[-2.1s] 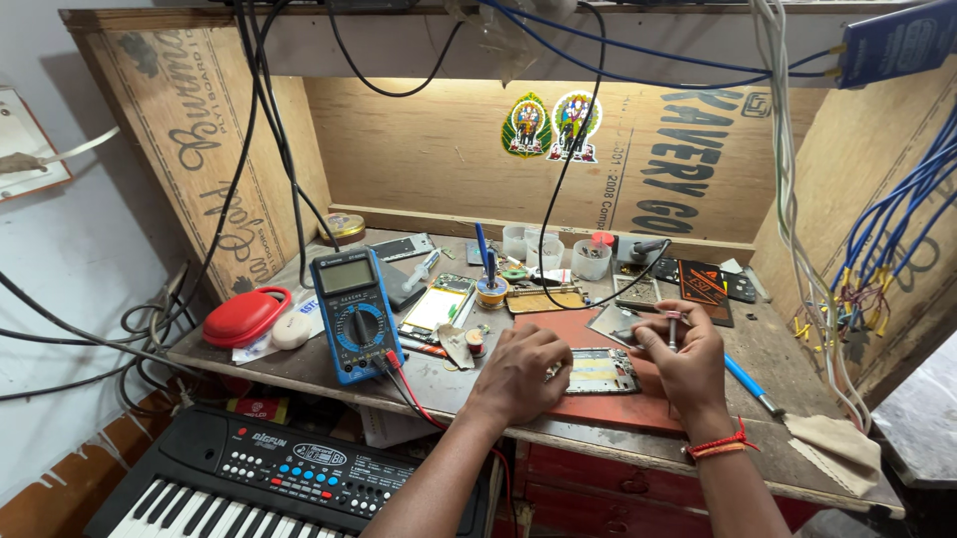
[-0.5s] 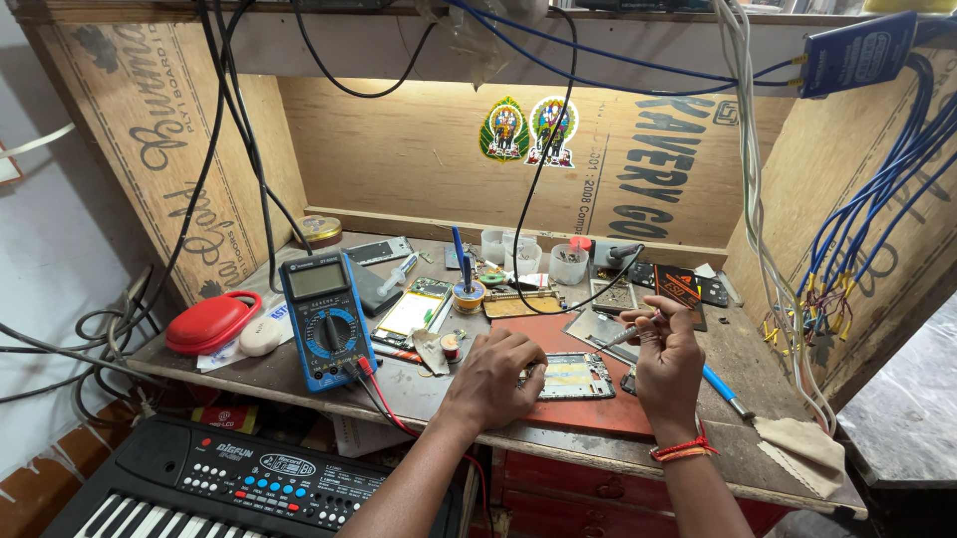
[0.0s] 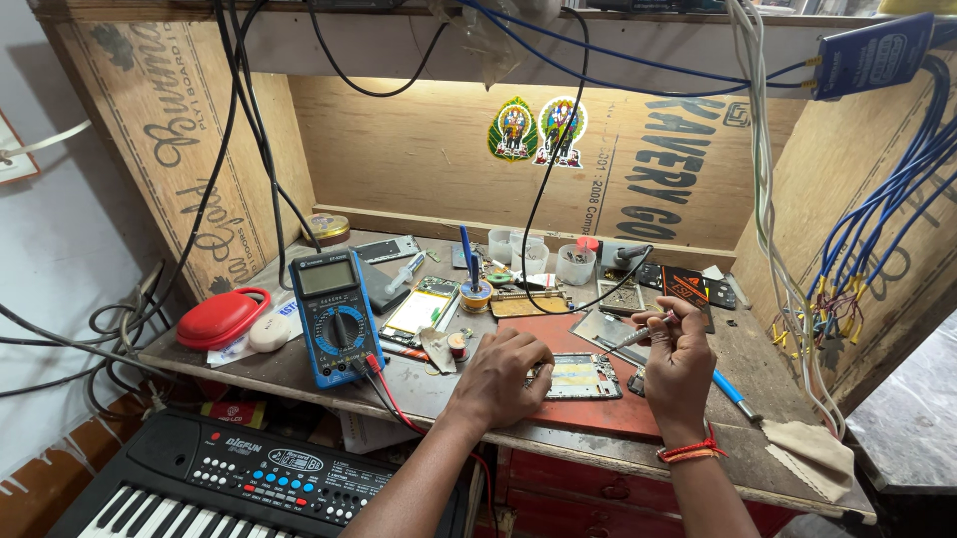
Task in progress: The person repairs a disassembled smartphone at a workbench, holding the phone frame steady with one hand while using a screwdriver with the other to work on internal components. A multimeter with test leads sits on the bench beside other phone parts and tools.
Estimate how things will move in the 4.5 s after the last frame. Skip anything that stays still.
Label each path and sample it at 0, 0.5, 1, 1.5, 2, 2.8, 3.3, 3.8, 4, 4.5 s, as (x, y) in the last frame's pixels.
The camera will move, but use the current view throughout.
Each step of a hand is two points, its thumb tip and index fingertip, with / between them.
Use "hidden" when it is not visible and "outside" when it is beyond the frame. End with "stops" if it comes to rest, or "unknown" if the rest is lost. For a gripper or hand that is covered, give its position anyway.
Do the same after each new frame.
silver precision screwdriver: (636, 336) (635, 334) (620, 324) (627, 327) (616, 318) stops
right hand: (653, 316)/(657, 303) (652, 316)/(654, 296) (624, 303)/(640, 291) (639, 310)/(651, 298) (605, 320)/(624, 281) (610, 321)/(630, 280) (623, 313)/(638, 278) stops

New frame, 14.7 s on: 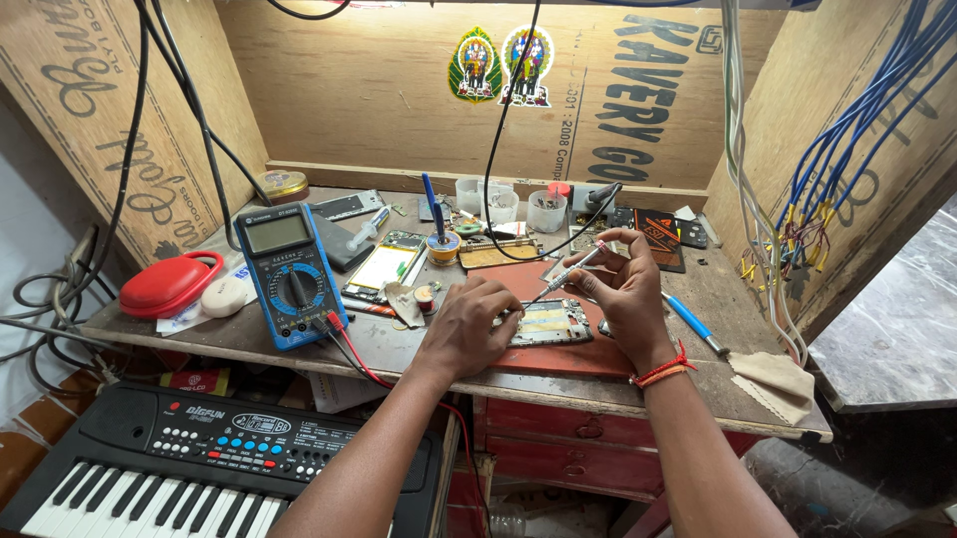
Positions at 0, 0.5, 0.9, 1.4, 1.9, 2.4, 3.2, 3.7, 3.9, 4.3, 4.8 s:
silver precision screwdriver: (568, 273) (568, 274) (569, 274) (599, 263) (586, 268) (606, 263) (611, 264) (610, 264) (599, 259) (592, 262) (589, 263)
right hand: (576, 270)/(598, 240) (575, 271)/(598, 240) (577, 270)/(600, 240) (600, 259)/(625, 228) (587, 265)/(610, 234) (611, 254)/(638, 228) (617, 254)/(641, 229) (616, 255)/(639, 227) (597, 255)/(615, 220) (584, 262)/(604, 220) (590, 259)/(599, 224)

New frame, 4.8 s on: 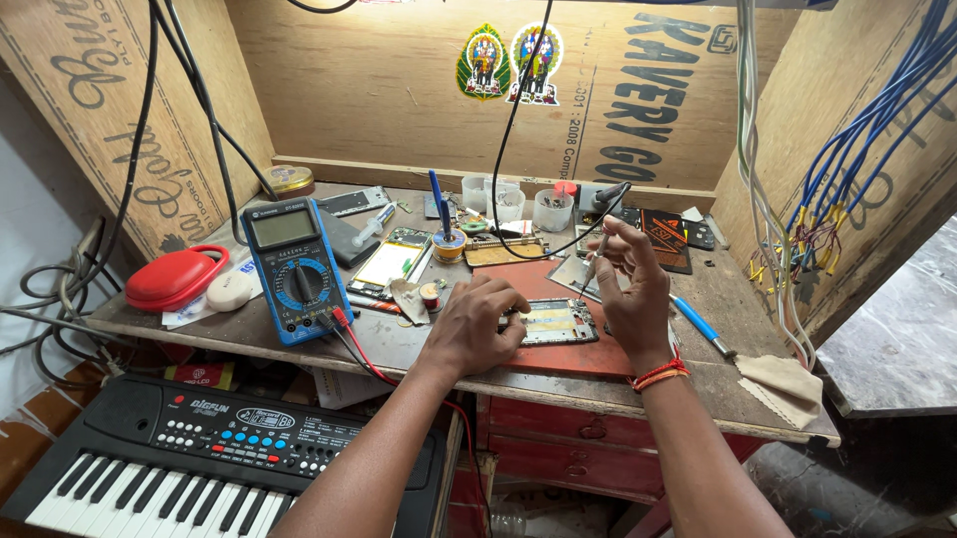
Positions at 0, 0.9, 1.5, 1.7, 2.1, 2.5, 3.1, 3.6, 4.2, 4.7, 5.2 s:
silver precision screwdriver: (595, 263) (597, 262) (607, 255) (589, 262) (574, 273) (588, 266) (622, 266) (628, 271) (626, 272) (627, 272) (622, 264)
right hand: (596, 259)/(606, 223) (588, 264)/(609, 225) (601, 259)/(628, 218) (583, 267)/(611, 226) (574, 276)/(592, 237) (590, 266)/(613, 231) (623, 262)/(647, 230) stops

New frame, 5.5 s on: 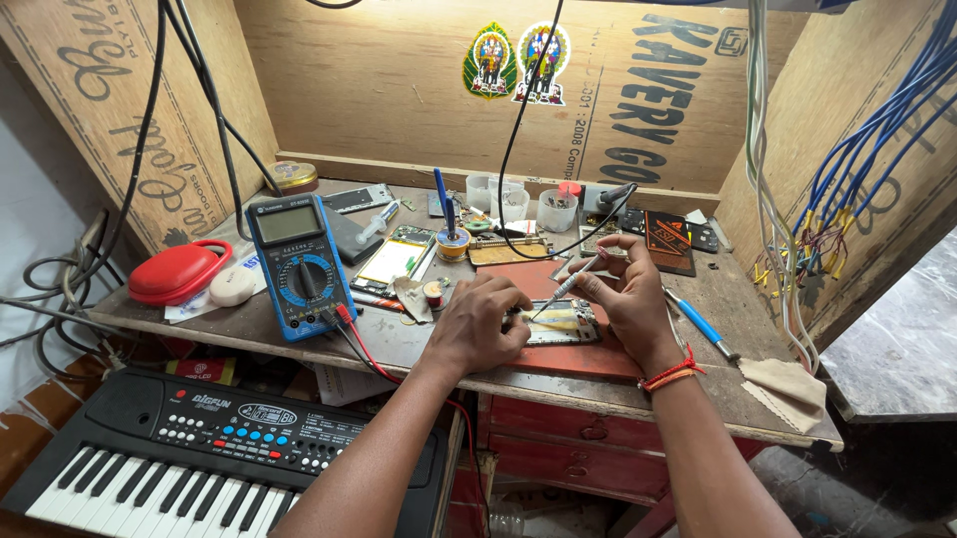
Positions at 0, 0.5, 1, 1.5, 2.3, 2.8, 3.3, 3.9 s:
silver precision screwdriver: (574, 279) (572, 280) (608, 265) (668, 287) (604, 282) (660, 286) (657, 283) (685, 292)
left hand: (517, 321)/(522, 313) (525, 325)/(532, 325) (522, 323)/(529, 327) (520, 323)/(527, 312) (519, 323)/(526, 308) (517, 330)/(524, 310) (512, 322)/(516, 295) (499, 308)/(512, 288)
right hand: (580, 275)/(597, 246) (582, 272)/(600, 246) (616, 254)/(640, 237) (693, 256)/(691, 245) (632, 251)/(631, 249) (681, 252)/(675, 244) (668, 260)/(668, 244) (711, 260)/(712, 252)

